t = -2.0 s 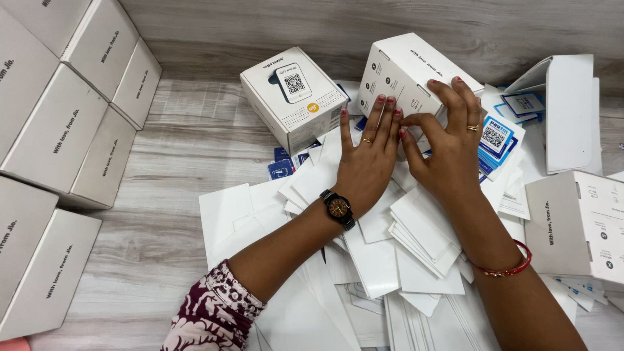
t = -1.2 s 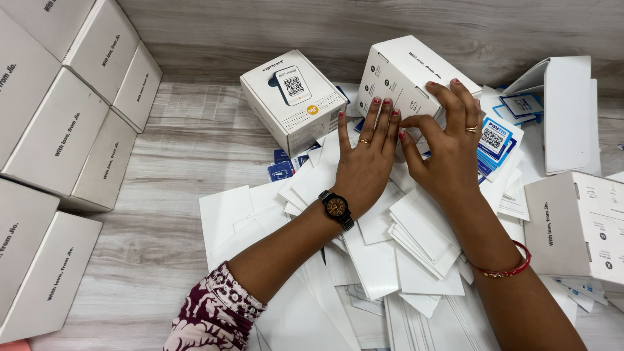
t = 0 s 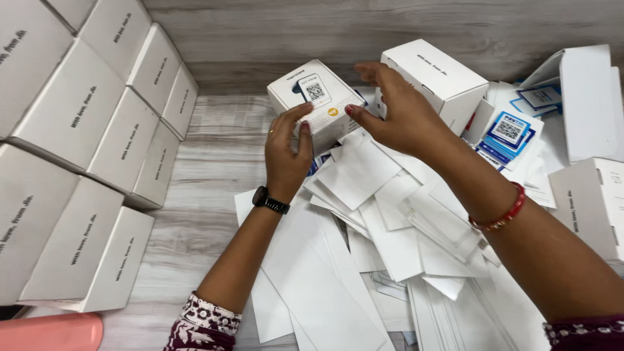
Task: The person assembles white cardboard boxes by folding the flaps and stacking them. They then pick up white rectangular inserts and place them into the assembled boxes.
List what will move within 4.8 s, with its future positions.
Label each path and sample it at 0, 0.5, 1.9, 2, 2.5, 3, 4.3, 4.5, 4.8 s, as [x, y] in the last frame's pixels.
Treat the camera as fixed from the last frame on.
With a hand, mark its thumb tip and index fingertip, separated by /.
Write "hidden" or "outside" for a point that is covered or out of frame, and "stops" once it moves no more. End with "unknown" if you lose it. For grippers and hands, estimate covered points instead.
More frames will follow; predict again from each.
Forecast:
white JioVoiceBox box: [315, 102] [285, 92] [238, 98] [233, 94] [188, 89] [189, 84] [196, 93] [190, 89] [174, 105]
white JioVoiceBox box: [434, 86] [434, 86] [434, 86] [434, 86] [434, 86] [434, 86] [434, 86] [434, 86] [409, 84]
left hand: [305, 125]/[310, 108] [268, 118]/[262, 110] [202, 105]/[205, 98] [200, 101]/[198, 91] [234, 107]/[146, 99] [232, 110]/[154, 98] [229, 115]/[174, 101] [237, 112]/[190, 90] [312, 126]/[304, 98]
right hand: [350, 111]/[362, 72] [314, 92]/[318, 85] [264, 125]/[286, 109] [250, 131]/[274, 111] [237, 136]/[248, 130] [238, 132]/[234, 105] [283, 133]/[282, 91] [400, 81]/[450, 18] [389, 121]/[438, 58]

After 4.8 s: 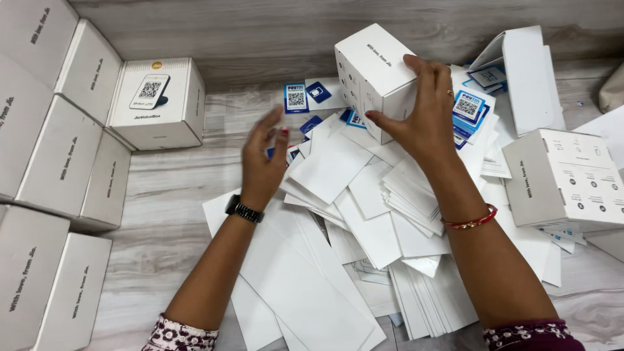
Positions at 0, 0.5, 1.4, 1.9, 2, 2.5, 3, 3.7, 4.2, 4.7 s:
white JioVoiceBox box: [380, 83] [325, 118] [299, 93] [207, 88] [180, 85] [135, 82] [122, 81] [120, 83] [124, 90] [116, 84]
left hand: [289, 132]/[278, 104] [304, 138]/[300, 142] [263, 132]/[249, 113] [136, 145]/[114, 134] [129, 145]/[102, 137] [174, 117]/[108, 123] [183, 118]/[114, 127] [187, 122]/[120, 136] [188, 128]/[125, 137] [187, 128]/[128, 136]
right hand: [365, 122]/[407, 58] [329, 172]/[321, 137] [325, 103]/[322, 110] [223, 91]/[238, 99] [195, 85]/[216, 85] [161, 77]/[191, 66] [150, 76]/[182, 62] [149, 113]/[173, 53] [159, 126]/[176, 67] [174, 132]/[174, 73]

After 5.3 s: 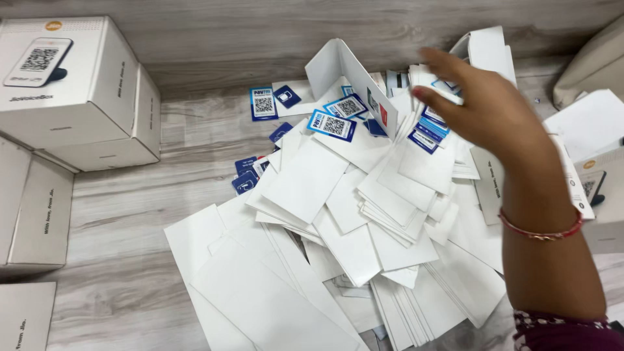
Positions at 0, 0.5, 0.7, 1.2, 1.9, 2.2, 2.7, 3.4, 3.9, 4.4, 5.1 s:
white JioVoiceBox box: [497, 185] [533, 176] [553, 180] [462, 191] [376, 158] [388, 155] [396, 174] [93, 60] outside outside outside
left hand: [320, 207]/[296, 138] [397, 253]/[369, 166] [399, 258]/[370, 175] [409, 223]/[382, 175] [375, 211]/[330, 157] [370, 207]/[336, 169] [328, 194]/[285, 107] [85, 110]/[45, 114] [52, 109]/outside [84, 113]/[0, 104] [128, 119]/[17, 108]
right hand: [413, 94]/[425, 55] [514, 191]/[577, 155] [533, 189]/[611, 155] [502, 184]/[467, 167] [395, 220]/[404, 162] [477, 228]/[441, 145] [459, 142]/[431, 100] [170, 76]/[219, 23] [46, 69]/[35, 7] [42, 81]/[3, 8] [39, 70]/outside

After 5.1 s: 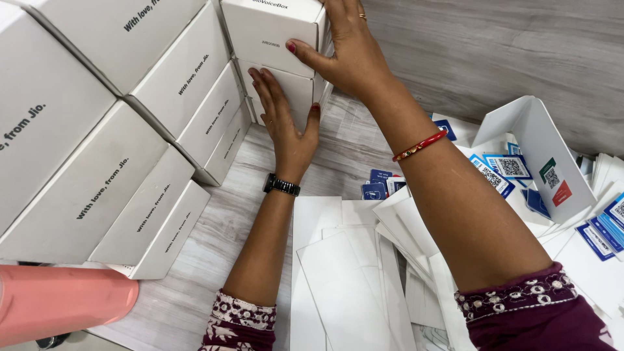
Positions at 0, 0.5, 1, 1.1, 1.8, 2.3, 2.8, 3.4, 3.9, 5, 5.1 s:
white JioVoiceBox box: [278, 31] [278, 28] [304, 65] stops
white JioVoiceBox box: outside outside outside outside outside outside outside outside [301, 44] outside outside
left hand: [318, 106]/[264, 72] [318, 107]/[267, 72] [333, 108]/[291, 76] [380, 133]/[356, 91] [552, 312]/[573, 270] [572, 334]/[518, 211] [536, 261]/[504, 172] [404, 122]/[382, 70] [333, 95]/[285, 48] outside outside
right hand: [291, 50]/outside [289, 56]/outside [499, 207]/[508, 157] [606, 240]/outside outside outside/[610, 309] [539, 298]/[573, 238] [512, 211]/[515, 149] outside/[331, 1] outside outside

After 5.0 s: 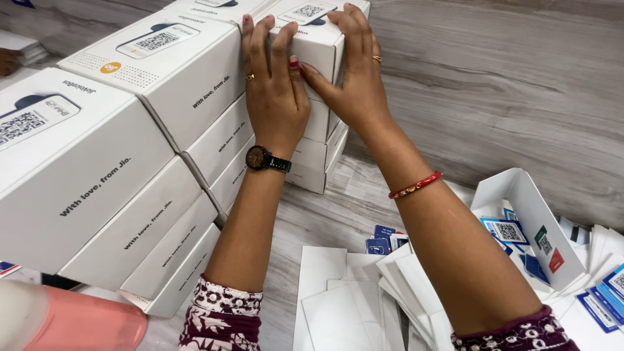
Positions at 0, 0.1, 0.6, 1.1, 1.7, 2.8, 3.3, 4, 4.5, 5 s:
white JioVoiceBox box: [307, 41] [308, 42] [319, 78] hidden hidden hidden hidden hidden hidden hidden
white L-shaped QR stand: [531, 222] [531, 222] [531, 222] [531, 222] [531, 222] [605, 241] [506, 215] [309, 242] [271, 208] [278, 205]
pile of white cards: [458, 302] [458, 302] [458, 302] [484, 319] [496, 310] [572, 316] [576, 327] stops
left hand: [289, 59]/[292, 23] [287, 66]/[292, 26] [286, 99]/[284, 50] [351, 280]/[340, 245] [443, 287]/[410, 248] [504, 276]/[473, 243] [526, 270]/[488, 226] [295, 221]/[293, 221] [284, 214]/[257, 191] [292, 252]/[267, 201]
right hand: [303, 70]/[333, 15] [304, 70]/[335, 16] [369, 117]/[377, 65] outside/[428, 292] outside/[459, 305] [601, 281]/outside [552, 272]/[553, 259] [353, 264]/[344, 249] [285, 222]/[284, 227] [291, 223]/[284, 231]

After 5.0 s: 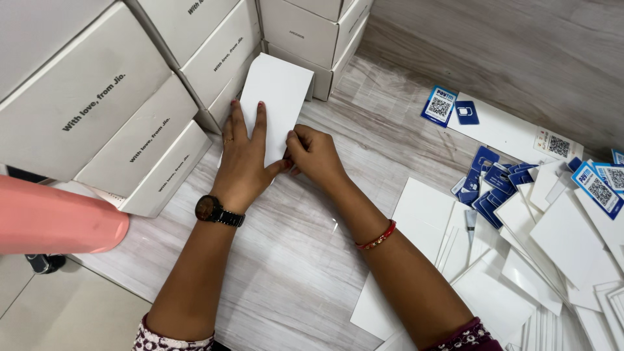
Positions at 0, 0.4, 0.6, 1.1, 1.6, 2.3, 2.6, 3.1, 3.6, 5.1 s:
nested white L-shaped QR stands: outside outside outside outside outside outside outside outside [568, 194] [568, 194]
white L-shaped QR stand: outside outside outside outside outside outside outside outside outside [325, 122]
left hand: [288, 166]/[260, 101] [287, 161]/[258, 106] [284, 159]/[256, 109] [313, 149]/[316, 104] [389, 202]/[402, 157] [413, 207]/[423, 170] [411, 206]/[424, 171] [421, 201]/[416, 157] [423, 207]/[430, 172] [246, 114]/[253, 103]
right hand: [288, 133]/[281, 142] [287, 133]/[286, 143] [288, 134]/[287, 142] [308, 134]/[301, 140] outside outside outside outside outside [363, 106]/[367, 84]

